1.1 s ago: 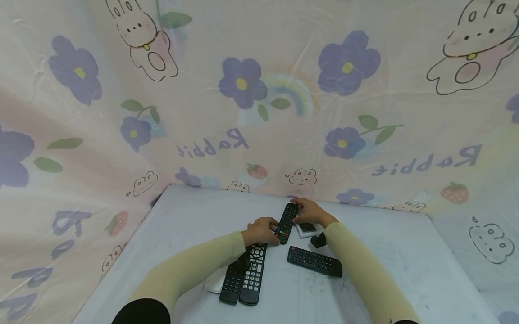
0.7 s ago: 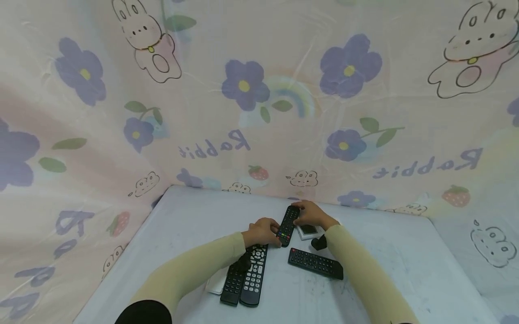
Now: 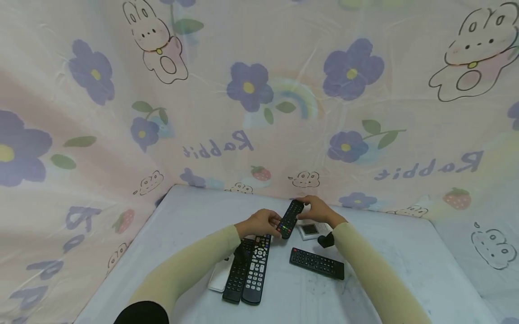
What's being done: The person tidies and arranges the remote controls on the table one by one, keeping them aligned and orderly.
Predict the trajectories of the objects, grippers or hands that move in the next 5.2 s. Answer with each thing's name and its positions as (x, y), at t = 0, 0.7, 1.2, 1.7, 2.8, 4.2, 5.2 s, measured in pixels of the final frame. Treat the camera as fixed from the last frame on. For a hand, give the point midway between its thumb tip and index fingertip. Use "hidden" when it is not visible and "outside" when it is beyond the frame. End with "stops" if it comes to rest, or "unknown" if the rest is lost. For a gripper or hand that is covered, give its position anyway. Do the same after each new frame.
black remote with colored buttons: (289, 219) (291, 219) (290, 225) (288, 229) (287, 228) (280, 248) (275, 263)
left hand: (284, 230) (283, 232) (282, 236) (278, 240) (272, 228) (276, 228) (277, 244)
right hand: (299, 208) (303, 210) (304, 214) (305, 222) (306, 233) (285, 263) (275, 279)

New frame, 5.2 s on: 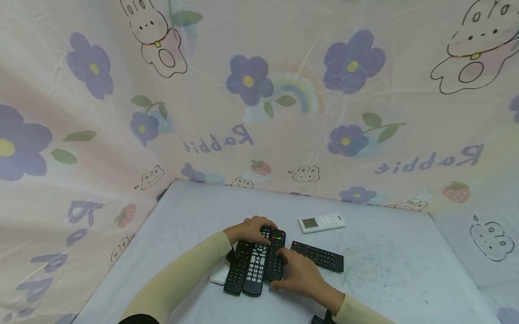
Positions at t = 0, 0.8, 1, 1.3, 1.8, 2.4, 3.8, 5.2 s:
black rectangular remote: (317, 257) (317, 257) (317, 257) (317, 257) (317, 257) (317, 256) (316, 256) (313, 245)
left hand: (277, 238) (277, 242) (277, 242) (280, 240) (291, 238) (302, 245) (299, 251) (294, 236)
right hand: (276, 272) (275, 277) (275, 277) (276, 277) (300, 267) (333, 258) (338, 264) (333, 257)

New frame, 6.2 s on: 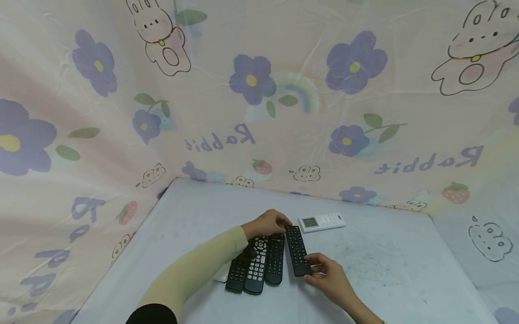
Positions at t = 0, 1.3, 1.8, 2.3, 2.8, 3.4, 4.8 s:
left hand: (292, 231) (292, 237) (292, 230) (298, 221) (307, 221) stops
right hand: (307, 271) (296, 282) (300, 278) (321, 255) (333, 233) (345, 217) (341, 215)

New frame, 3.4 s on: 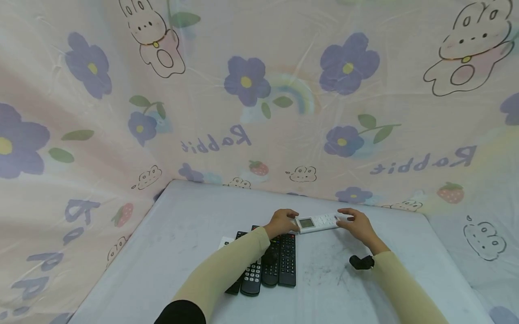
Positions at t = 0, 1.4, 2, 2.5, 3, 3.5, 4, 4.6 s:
white remote with display: (317, 223) (317, 219) (315, 217) (314, 217) (313, 217) (311, 222) (310, 227) (308, 239)
left hand: (302, 224) (301, 222) (299, 220) (297, 217) (294, 214) (294, 213) (297, 214) (300, 221)
right hand: (341, 217) (337, 215) (337, 215) (338, 216) (336, 219) (330, 230) (325, 239) (319, 253)

